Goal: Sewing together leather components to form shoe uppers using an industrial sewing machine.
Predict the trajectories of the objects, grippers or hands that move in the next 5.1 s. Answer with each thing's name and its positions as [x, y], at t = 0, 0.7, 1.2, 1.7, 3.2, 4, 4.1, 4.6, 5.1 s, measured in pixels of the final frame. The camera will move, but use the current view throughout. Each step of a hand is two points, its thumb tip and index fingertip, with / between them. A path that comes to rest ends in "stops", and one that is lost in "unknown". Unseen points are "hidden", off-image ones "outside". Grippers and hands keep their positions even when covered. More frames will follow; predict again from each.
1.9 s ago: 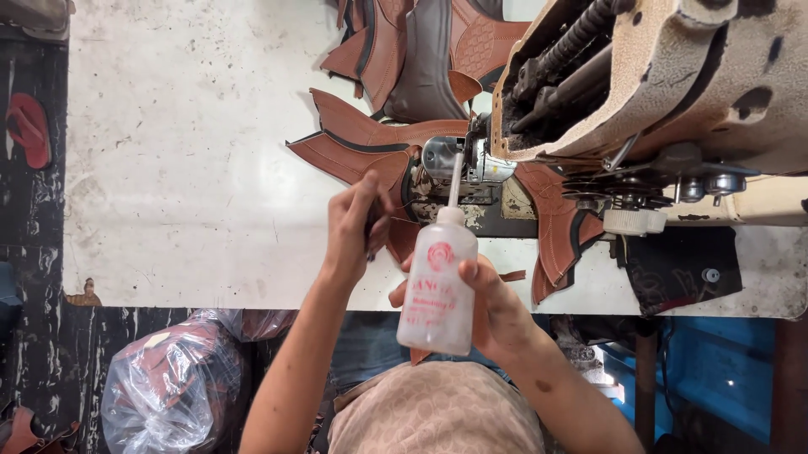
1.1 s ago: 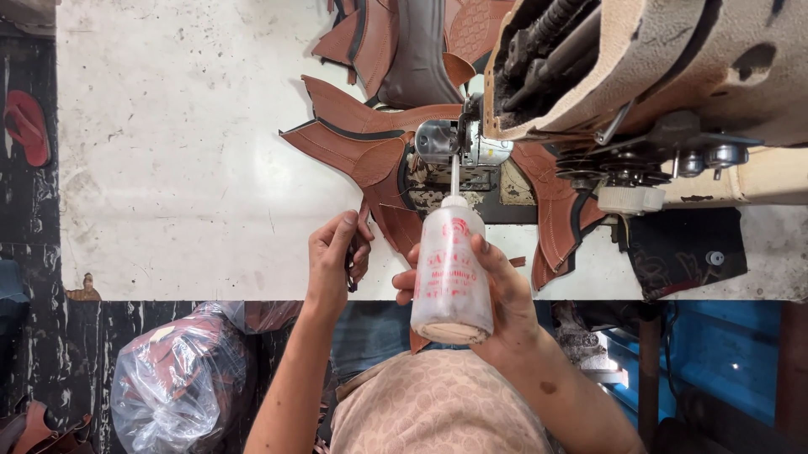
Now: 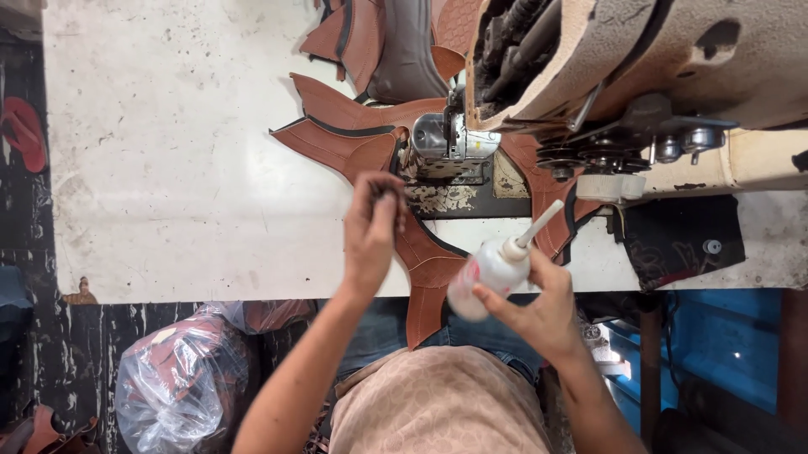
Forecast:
plastic oil bottle with red print: [490, 277] [481, 235] [455, 239] [389, 218] [487, 258] hidden hidden hidden hidden
purple thread snips: [383, 198] [469, 191] stops
left hand: [399, 193]/[403, 182] [495, 251]/[476, 205] [452, 261]/[440, 214] [374, 245]/[377, 192] [502, 290]/[465, 247] [500, 307]/[506, 291] [476, 301]/[479, 286] [495, 174]/[466, 125] [367, 188]/[352, 139]
right hand: [477, 292]/[491, 255] [516, 231]/[496, 208] [510, 145]/[494, 119] [525, 146]/[517, 140] [561, 228]/[534, 193] outside outside [791, 123]/outside [541, 274]/[541, 268]

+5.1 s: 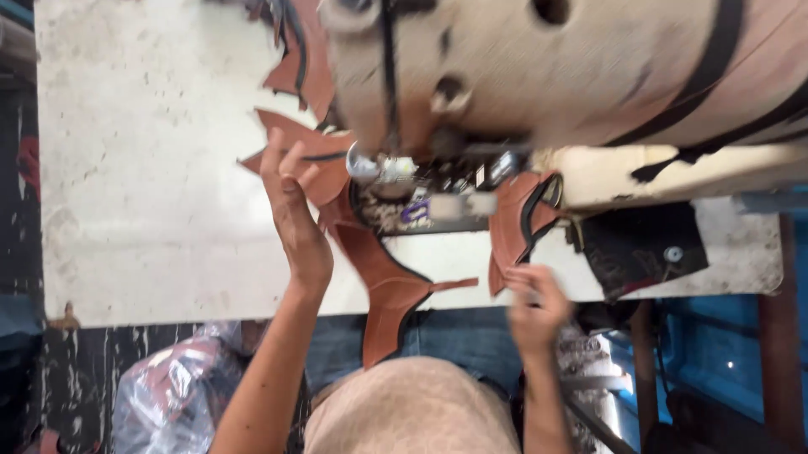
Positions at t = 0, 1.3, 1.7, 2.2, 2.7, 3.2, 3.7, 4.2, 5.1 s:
brown leather shoe upper: [347, 227] [285, 194] [367, 185] [359, 191] [370, 192] [342, 162] [351, 152] [346, 151] [357, 186]
left hand: [295, 184]/[291, 142] [288, 192]/[287, 180] [354, 94]/[359, 93] [365, 205]/[319, 165] [361, 194]/[356, 152] [361, 188]/[346, 160] [394, 191]/[390, 186] [388, 184]/[382, 180] [362, 196]/[345, 153]
right hand: [490, 272]/[493, 266] [410, 199]/[408, 172] [437, 178]/[435, 159] [427, 191]/[419, 169] [443, 180]/[442, 175] [425, 205]/[424, 191] [467, 237]/[467, 212] [482, 228]/[471, 208] [472, 214]/[449, 172]

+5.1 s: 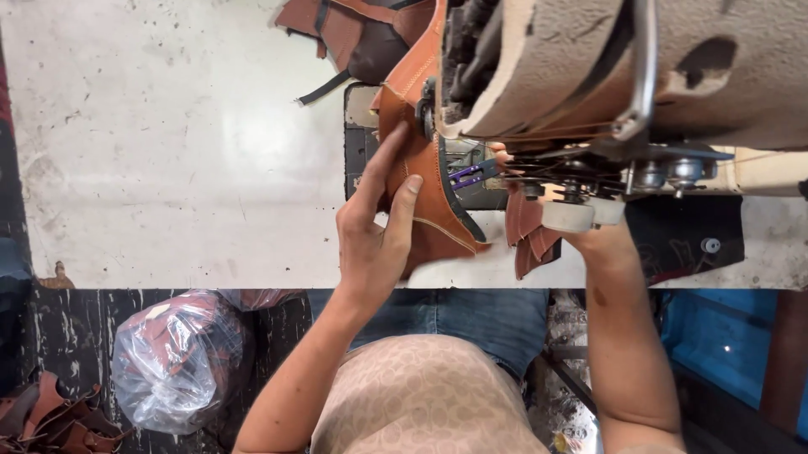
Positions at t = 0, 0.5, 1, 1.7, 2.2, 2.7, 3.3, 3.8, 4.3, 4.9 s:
brown leather shoe upper: [419, 170] [420, 171] [407, 164] [409, 152] [416, 144] [423, 128] [424, 98] [438, 57] [385, 51] [369, 130]
left hand: [417, 180]/[400, 127] [413, 172]/[407, 122] [401, 225]/[395, 220] [401, 206]/[397, 180] [394, 184]/[393, 153] [387, 151]/[399, 116] [402, 107]/[412, 77] [415, 61]/[418, 31] [375, 81]/[377, 64] [396, 172]/[391, 158]
right hand: [547, 206]/[516, 153] [503, 162]/[494, 147] [447, 169]/[442, 155] [448, 167]/[440, 151] [449, 168]/[442, 150] [451, 166]/[442, 149] [450, 164]/[441, 148] [450, 175]/[443, 153] [504, 169]/[493, 134] [457, 162]/[456, 143]

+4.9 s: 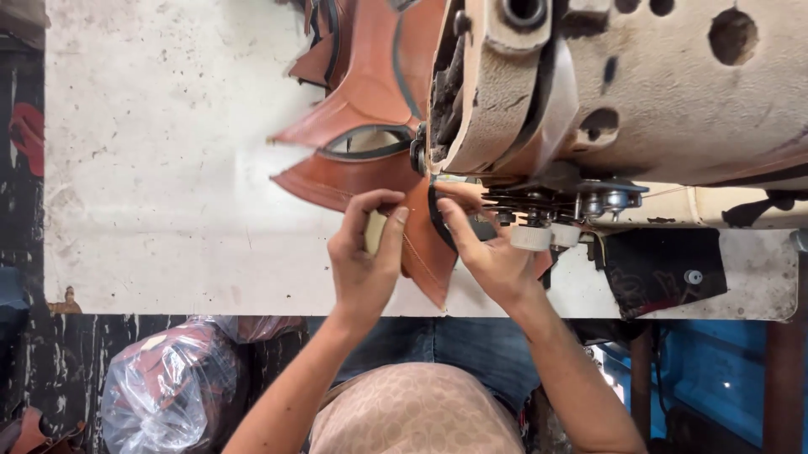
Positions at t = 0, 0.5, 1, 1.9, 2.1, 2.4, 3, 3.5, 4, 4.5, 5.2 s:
brown leather shoe upper: [379, 177] [404, 163] [411, 164] [363, 110] stops
brown leather shoe upper: hidden hidden [516, 277] [426, 227] [422, 220] [423, 218] [410, 193] [409, 171] [407, 134] [380, 145] [386, 174]
left hand: [399, 209]/[394, 197] [423, 236]/[371, 187] [403, 226]/[379, 172] [415, 236]/[399, 192] [411, 219]/[401, 170] [415, 203]/[409, 177] [396, 226]/[398, 203] [392, 180]/[401, 148] [397, 133]/[408, 115] [385, 178]/[379, 171] [412, 210]/[402, 199]
right hand: [451, 200]/[451, 184] [447, 209]/[442, 192] [510, 208]/[483, 192] [442, 231]/[444, 202] [443, 207]/[436, 188] [440, 202]/[433, 185] [443, 203]/[436, 188] [446, 202]/[438, 190] [441, 211]/[435, 195] [490, 209]/[488, 177] [447, 205]/[439, 190]

